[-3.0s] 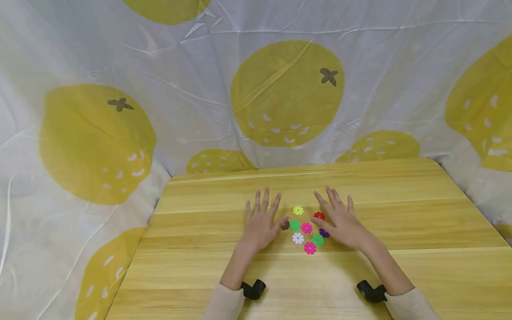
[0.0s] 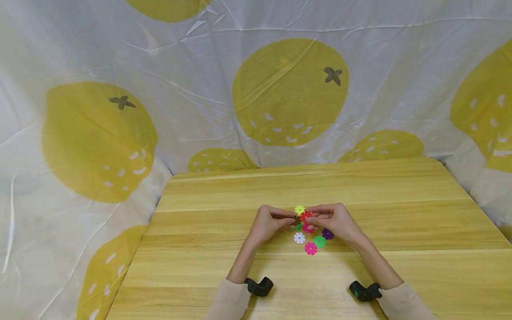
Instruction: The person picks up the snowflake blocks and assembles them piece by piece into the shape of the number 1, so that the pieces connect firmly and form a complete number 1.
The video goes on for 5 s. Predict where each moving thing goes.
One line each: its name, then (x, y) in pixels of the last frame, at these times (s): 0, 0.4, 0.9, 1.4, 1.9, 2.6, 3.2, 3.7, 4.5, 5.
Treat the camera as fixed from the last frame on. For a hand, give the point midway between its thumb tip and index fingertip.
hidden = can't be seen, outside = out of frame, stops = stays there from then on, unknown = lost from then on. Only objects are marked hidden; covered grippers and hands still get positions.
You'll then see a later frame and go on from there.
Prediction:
brown snowflake block: (296, 220) (296, 218) (296, 217) (293, 216) (290, 217) stops
red snowflake block: (306, 217) (305, 215) (306, 215) (302, 215) (300, 218) stops
purple snowflake block: (327, 234) (327, 234) (327, 234) (327, 234) (327, 234) (326, 235) (328, 233) (322, 221) (308, 221) (306, 217)
right hand: (302, 217) (301, 215) (301, 215) (300, 216) (299, 218) (322, 232) (324, 235) (317, 222) (303, 221) (301, 216)

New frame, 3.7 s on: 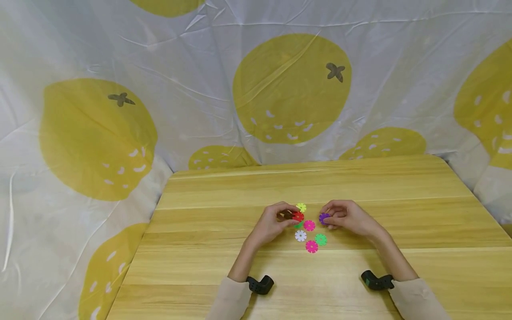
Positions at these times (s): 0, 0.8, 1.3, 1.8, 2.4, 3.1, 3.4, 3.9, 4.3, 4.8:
red snowflake block: (298, 217) (300, 217) (298, 215) (299, 216) (298, 214) (294, 213) (292, 215) stops
purple snowflake block: (324, 218) (310, 217) (308, 214) (307, 216) (305, 214) (302, 215) (300, 216) stops
right hand: (319, 219) (305, 217) (303, 213) (302, 215) (302, 213) (301, 214) (304, 214) (316, 232) (315, 239) (315, 241)

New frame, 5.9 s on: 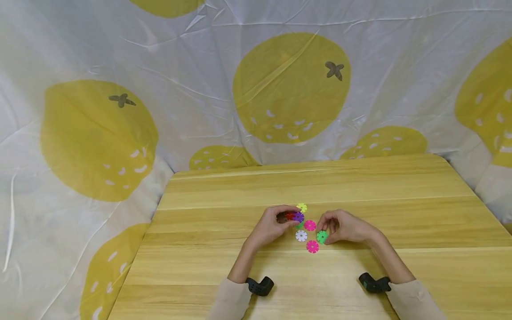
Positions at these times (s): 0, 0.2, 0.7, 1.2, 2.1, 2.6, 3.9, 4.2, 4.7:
green snowflake block: (322, 236) (322, 234) (317, 223) (311, 218) (307, 216) (306, 216) (304, 216) (305, 215) (299, 214)
right hand: (317, 238) (317, 236) (312, 223) (307, 217) (303, 216) stops

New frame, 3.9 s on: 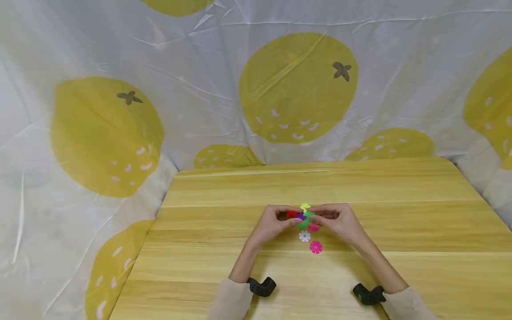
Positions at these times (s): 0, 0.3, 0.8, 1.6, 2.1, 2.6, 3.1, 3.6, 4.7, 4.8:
red snowflake block: (292, 214) (292, 214) (287, 217) (280, 216) stops
purple snowflake block: (301, 216) (301, 215) (295, 216) (287, 216) (289, 218) stops
green snowflake block: (309, 216) (310, 215) (304, 215) (296, 217) (298, 219) (299, 219) stops
pink snowflake block: (316, 247) (316, 247) (316, 247) (316, 247) (317, 244) (313, 226) (311, 219) stops
right hand: (306, 216) (306, 215) (303, 216) (312, 248) (314, 246) (309, 226) (308, 218) stops

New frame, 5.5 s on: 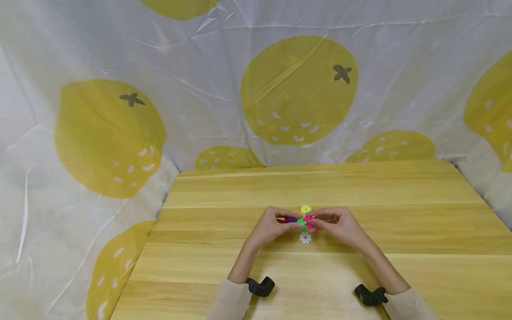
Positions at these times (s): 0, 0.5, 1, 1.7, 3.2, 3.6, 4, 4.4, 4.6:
purple snowflake block: (291, 220) (292, 220) (291, 219) (285, 220) (281, 221) stops
green snowflake block: (301, 222) (301, 223) (299, 222) (293, 218) stops
pink snowflake block: (308, 219) (308, 219) (307, 218) (302, 218) stops
pink snowflake block: (313, 228) (313, 228) (313, 228) (313, 228) (315, 226) (311, 220) stops

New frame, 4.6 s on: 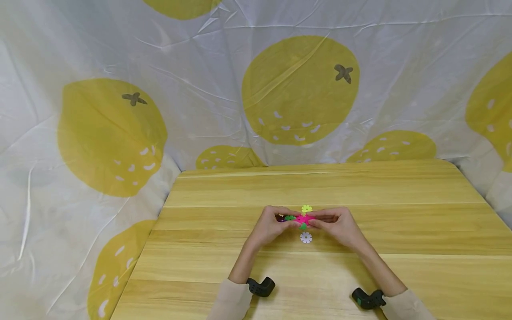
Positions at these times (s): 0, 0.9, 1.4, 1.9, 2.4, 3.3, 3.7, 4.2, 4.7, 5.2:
green snowflake block: (290, 218) (290, 217) (289, 217) (286, 220) (278, 218) stops
pink snowflake block: (301, 220) (300, 219) (298, 218) (295, 218) (287, 215) (286, 219) (286, 220) (288, 219) stops
pink snowflake block: (309, 218) (307, 218) (306, 218) (303, 218) (294, 216) (294, 221) (294, 221) (296, 221) stops
white snowflake block: (306, 237) (306, 237) (306, 237) (306, 237) (306, 237) (308, 238) (308, 230) (307, 221) stops
right hand: (304, 221) (305, 219) (304, 217) (303, 216) (305, 226) (305, 239) (304, 231) (304, 222) stops

